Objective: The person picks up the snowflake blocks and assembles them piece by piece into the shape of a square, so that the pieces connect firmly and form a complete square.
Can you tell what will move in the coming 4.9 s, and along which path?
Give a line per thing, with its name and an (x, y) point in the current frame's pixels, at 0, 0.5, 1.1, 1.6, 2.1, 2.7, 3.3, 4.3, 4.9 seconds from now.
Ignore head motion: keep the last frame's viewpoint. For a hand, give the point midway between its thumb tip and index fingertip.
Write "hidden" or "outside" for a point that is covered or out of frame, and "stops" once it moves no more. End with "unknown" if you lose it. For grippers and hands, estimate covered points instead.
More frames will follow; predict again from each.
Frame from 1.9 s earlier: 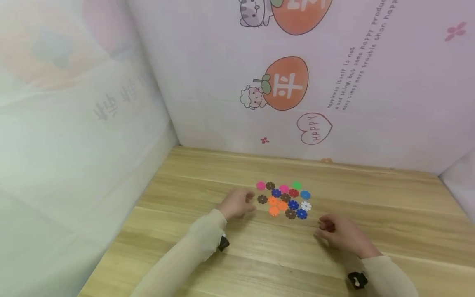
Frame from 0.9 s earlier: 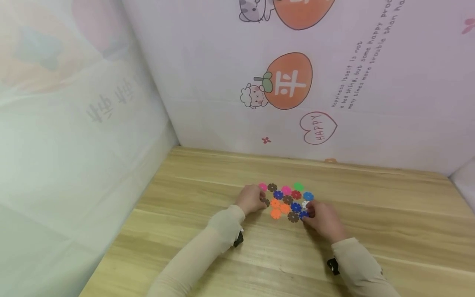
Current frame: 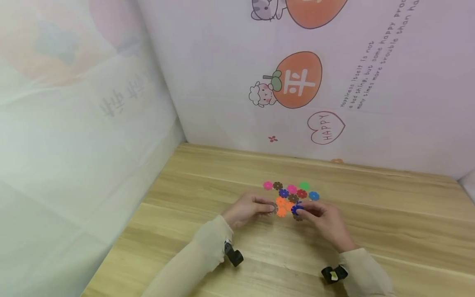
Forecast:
dark blue snowflake block: (296, 210) (286, 215) (285, 215) (287, 218) (300, 206) stops
brown snowflake block: (298, 217) (298, 217) (298, 217) (298, 217) (298, 217) (298, 217) (296, 214) (292, 212) (283, 215)
left hand: (279, 207) (284, 215) (286, 215) (282, 210) (278, 208) (275, 208) (276, 208) (280, 209) (282, 213)
right hand: (301, 209) (292, 215) (292, 215) (300, 208) (303, 214) (305, 216) (302, 218) (296, 212) (289, 217)

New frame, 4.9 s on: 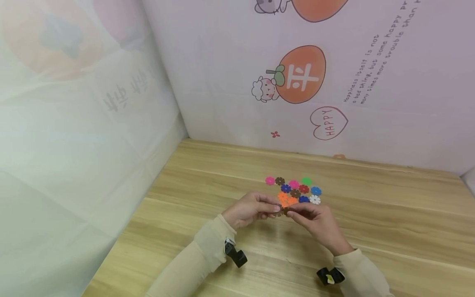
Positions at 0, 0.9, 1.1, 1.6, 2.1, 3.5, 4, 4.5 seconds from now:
brown snowflake block: (278, 211) (278, 214) (279, 216) (276, 226) (276, 231) (271, 223) (273, 224) (274, 225)
dark blue snowflake block: (304, 200) (304, 200) (304, 200) (304, 200) (304, 200) (305, 200) (302, 204) (286, 207)
brown snowflake block: (286, 210) (283, 211) (285, 212) (282, 218) (280, 222) hidden hidden hidden
left hand: (285, 208) (285, 210) (286, 212) (287, 216) (289, 222) (278, 213) (280, 214) (283, 216)
right hand: (292, 212) (291, 214) (290, 216) (289, 219) (285, 222) (308, 200) (307, 206) (291, 206)

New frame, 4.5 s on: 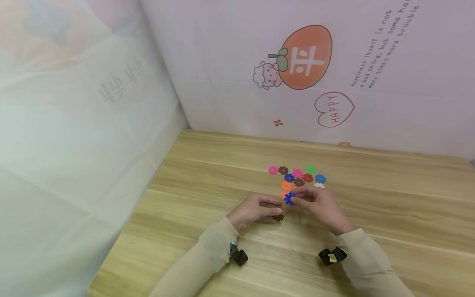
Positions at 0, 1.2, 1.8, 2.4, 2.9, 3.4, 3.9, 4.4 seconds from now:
dark blue snowflake block: (290, 199) (279, 209) stops
right hand: (295, 197) (285, 208) (287, 207) (287, 209) (288, 208) (319, 195) (312, 191) (306, 193)

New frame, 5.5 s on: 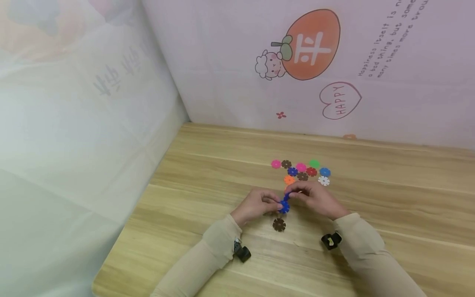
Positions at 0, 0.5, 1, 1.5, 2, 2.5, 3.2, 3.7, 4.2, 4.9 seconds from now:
brown snowflake block: (279, 224) (278, 226) (277, 228) (278, 227) (278, 229) (278, 230) (278, 236) (278, 237) (276, 238) (275, 241)
dark blue snowflake block: (284, 206) (284, 209) (283, 211) (284, 210) (284, 212) (283, 212) (282, 217) (281, 218) (280, 219) (281, 222)
brown snowflake block: (281, 216) (280, 218) (279, 220) (280, 219) (280, 221) (280, 221) (279, 227) (279, 228) (277, 229) (277, 232)
dark blue snowflake block: (287, 196) (286, 198) (284, 201) (285, 200) (286, 201) (284, 201) (283, 204) (283, 204) (282, 206) (284, 208)
right hand: (292, 195) (290, 197) (288, 199) (289, 196) (290, 198) (303, 191) (333, 186) (330, 182) stops

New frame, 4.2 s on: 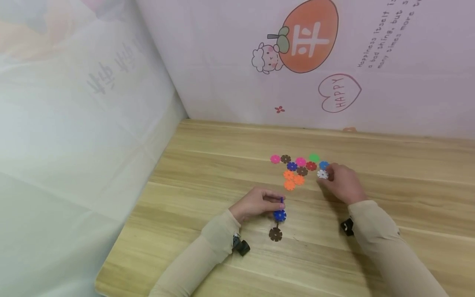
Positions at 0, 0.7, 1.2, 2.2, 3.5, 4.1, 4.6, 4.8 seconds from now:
white snowflake block: (322, 174) (321, 175) (320, 177) (311, 195) (290, 214) (292, 210) (291, 193) (289, 193)
right hand: (327, 176) (326, 177) (326, 177) (310, 196) (287, 208) (290, 203) (296, 190) (293, 191)

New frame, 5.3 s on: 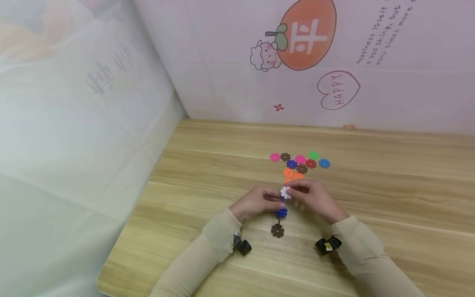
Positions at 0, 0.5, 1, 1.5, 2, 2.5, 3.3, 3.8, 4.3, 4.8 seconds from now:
white snowflake block: (286, 192) (284, 194) (283, 193) (283, 193) (281, 194) (279, 195) (279, 197) stops
orange snowflake block: (299, 177) (299, 177) (299, 177) (299, 177) (299, 177) (299, 177) (296, 181) (293, 194) (290, 198) (287, 200)
left hand: (291, 202) (291, 204) (290, 202) (288, 193) (286, 194) (285, 194) (284, 196) stops
right hand: (290, 190) (288, 191) (288, 190) (290, 191) (296, 186) (308, 180) (301, 182) (299, 197) (297, 202) (295, 204)

